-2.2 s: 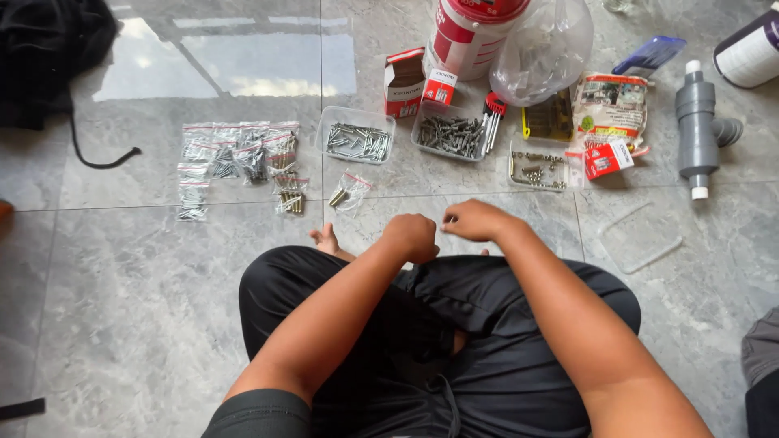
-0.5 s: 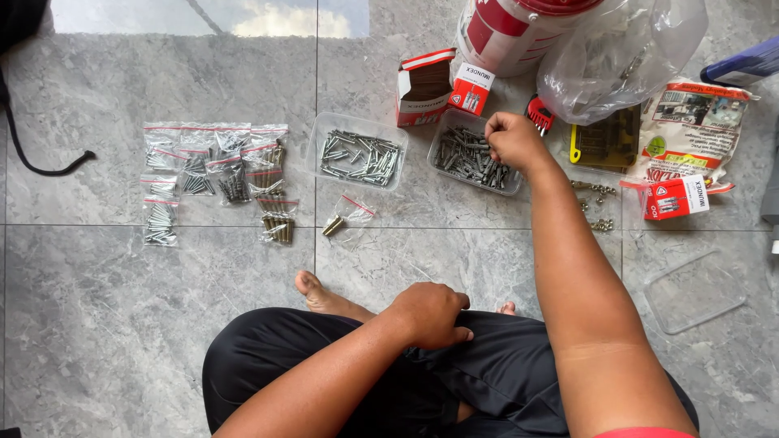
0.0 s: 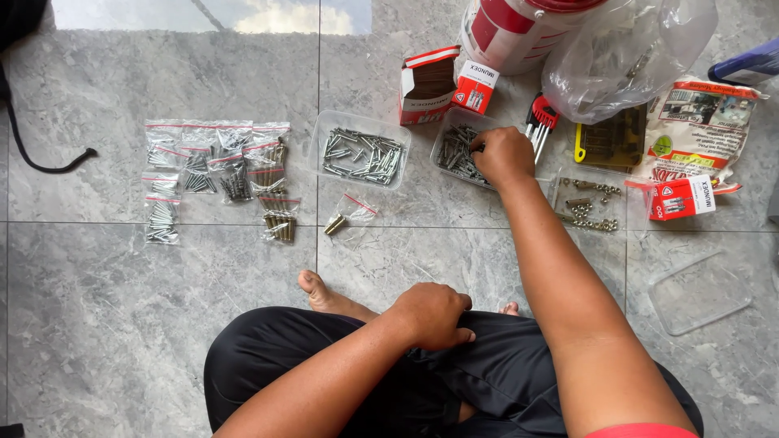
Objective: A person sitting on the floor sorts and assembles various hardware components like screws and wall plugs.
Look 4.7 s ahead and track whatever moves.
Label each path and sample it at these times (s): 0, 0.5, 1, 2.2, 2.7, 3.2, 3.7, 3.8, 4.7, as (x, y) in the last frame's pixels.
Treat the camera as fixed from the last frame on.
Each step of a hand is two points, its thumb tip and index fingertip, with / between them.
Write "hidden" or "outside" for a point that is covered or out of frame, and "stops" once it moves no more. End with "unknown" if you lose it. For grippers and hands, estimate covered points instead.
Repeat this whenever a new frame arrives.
silver screw: hidden hidden hidden (433, 220) (425, 218) (441, 213) (465, 230) stops
grey wall plug: hidden hidden hidden hidden hidden (526, 151) (502, 234) stops
left hand: (463, 336)/(460, 310) (463, 338)/(457, 312) (465, 334)/(460, 309) (440, 227)/(442, 219) (436, 221)/(436, 207) (448, 221)/(442, 208) (459, 237)/(458, 220) (461, 238)/(458, 221) (465, 242)/(465, 223)
right hand: (483, 152)/(476, 149) (476, 151)/(474, 147) (483, 144)/(484, 142) (483, 162)/(479, 158) (481, 159)/(487, 155) (519, 169)/(512, 141) (490, 246)/(498, 226) stops

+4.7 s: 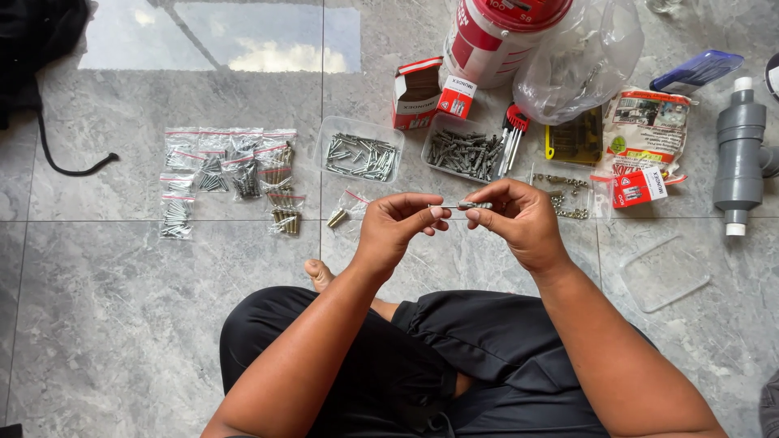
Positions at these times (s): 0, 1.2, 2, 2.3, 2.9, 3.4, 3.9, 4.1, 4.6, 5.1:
silver screw: (444, 207) hidden hidden (440, 228) (442, 217) (447, 206) stops
grey wall plug: (475, 206) (443, 217) (450, 220) (425, 232) (420, 201) (426, 202) stops
left hand: (441, 212)/(441, 199) (445, 208)/(446, 214) (448, 223)/(447, 217) (433, 205)/(443, 202) (433, 204)/(441, 197) (436, 204)/(442, 203) (437, 210)/(444, 204) (438, 211)/(444, 206) (442, 210)/(447, 207) (439, 204)/(443, 212)
right hand: (467, 214)/(474, 199) (441, 217)/(451, 242) (454, 217)/(453, 214) (445, 232)/(448, 222) (451, 211)/(443, 208) (457, 202)/(453, 222) (452, 201)/(455, 227) (459, 199)/(462, 241) (462, 196)/(462, 235) (453, 205)/(456, 226)

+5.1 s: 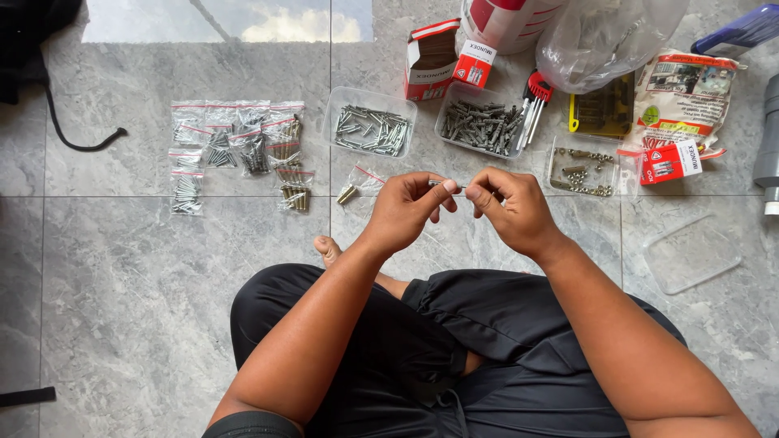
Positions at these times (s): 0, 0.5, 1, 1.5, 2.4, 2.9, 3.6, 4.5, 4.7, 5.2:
silver screw: (464, 187) (462, 188) (464, 190) (456, 209) (417, 189) (420, 194) stops
grey wall plug: (441, 184) (440, 186) (442, 192) (439, 211) (406, 195) stops
left hand: (453, 183)/(457, 191) (452, 184)/(454, 199) (448, 196)/(447, 207) (457, 293)/(431, 279) (457, 304)/(434, 288) (456, 303)/(430, 287) (456, 304)/(436, 286) (453, 300)/(434, 287) stops
right hand: (468, 185)/(471, 207) (463, 189)/(466, 200) (458, 200)/(456, 191) (457, 216)/(454, 208) (416, 198)/(416, 189) (417, 200)/(418, 189) (471, 125)/(469, 125) (478, 135)/(483, 135) (488, 127)/(487, 122) (484, 109)/(479, 110)

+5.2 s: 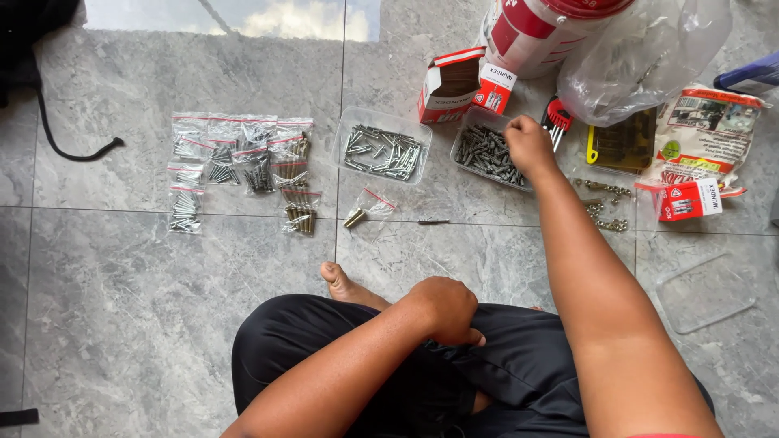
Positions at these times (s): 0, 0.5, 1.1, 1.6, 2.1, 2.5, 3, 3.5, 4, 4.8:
silver screw: hidden hidden hidden hidden (515, 247) (500, 250) (536, 228) (522, 233) (518, 246) (512, 247)
grey wall plug: hidden hidden hidden hidden (522, 261) (502, 261) (500, 231) (508, 240) (496, 241) (493, 244)
left hand: (474, 339)/(453, 322) (473, 340)/(452, 322) (471, 341)/(453, 322) (474, 333)/(451, 316) (503, 287)/(493, 269) (499, 258)/(494, 250) (496, 240)/(500, 234) (505, 248)/(508, 235) (492, 230)/(493, 258) (499, 240)/(493, 257)
right hand: (509, 134)/(502, 134) (488, 134)/(490, 135) (484, 141)/(488, 136) (522, 123)/(519, 123) (512, 243)/(508, 242) (499, 249)/(492, 243) (542, 222)/(539, 218) (527, 239)/(524, 227) (519, 248)/(513, 244) (525, 234)/(522, 270)

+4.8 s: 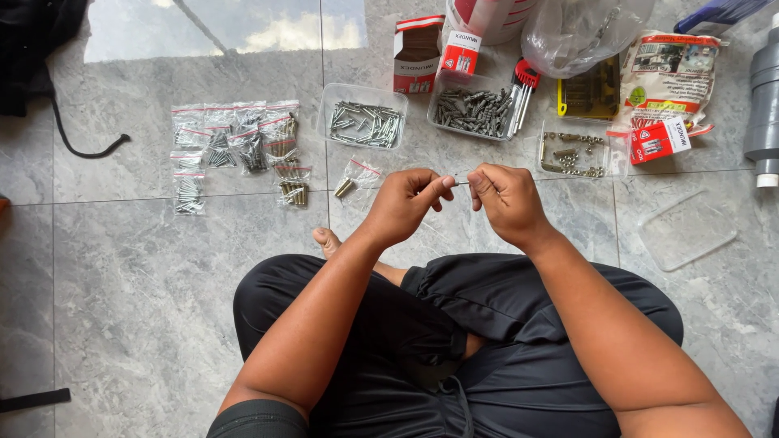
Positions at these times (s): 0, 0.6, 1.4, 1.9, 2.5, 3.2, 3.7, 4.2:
left hand: (451, 179)/(451, 199) (444, 173)/(445, 206) (450, 187)/(447, 190) (444, 174)/(435, 219) (444, 178)/(448, 200) (447, 181)/(440, 209) (447, 180)/(434, 215) (444, 182)/(428, 213)
right hand: (473, 168)/(477, 206) (466, 179)/(466, 207) (462, 178)/(466, 205) (456, 179)/(455, 187) (458, 171)/(465, 204) (460, 174)/(469, 207) (465, 175)/(469, 204) (457, 176)/(462, 210)

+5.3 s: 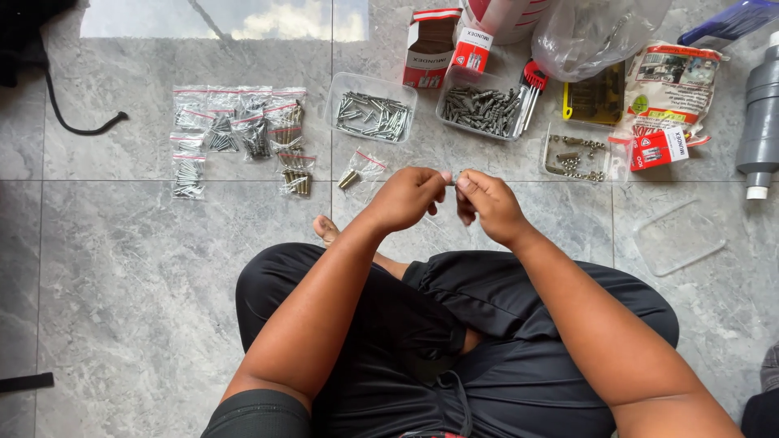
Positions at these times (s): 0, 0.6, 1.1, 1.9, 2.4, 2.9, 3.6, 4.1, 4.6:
silver screw: (454, 184) (435, 182) hidden hidden hidden (416, 185) (416, 185) hidden hidden
grey wall plug: (446, 183) (428, 181) hidden hidden hidden (410, 193) (410, 193) (410, 193) hidden
silver screw: hidden hidden hidden hidden hidden hidden (426, 153) (427, 200) (427, 185)
left hand: (447, 179)/(441, 206) (427, 188)/(423, 192) (414, 157)/(408, 142) (416, 159)/(410, 145) (441, 205)/(433, 210) (453, 268)/(433, 259) (449, 273)/(432, 262) (444, 253)/(420, 219) (418, 183)/(415, 197)
right hand: (462, 176)/(461, 202) (439, 187)/(437, 177) (420, 192)/(427, 191) (423, 176)/(427, 191) (463, 143)/(458, 131) (456, 103)/(451, 100) (425, 159)/(427, 157) (426, 203)/(429, 200) (433, 188)/(433, 184)

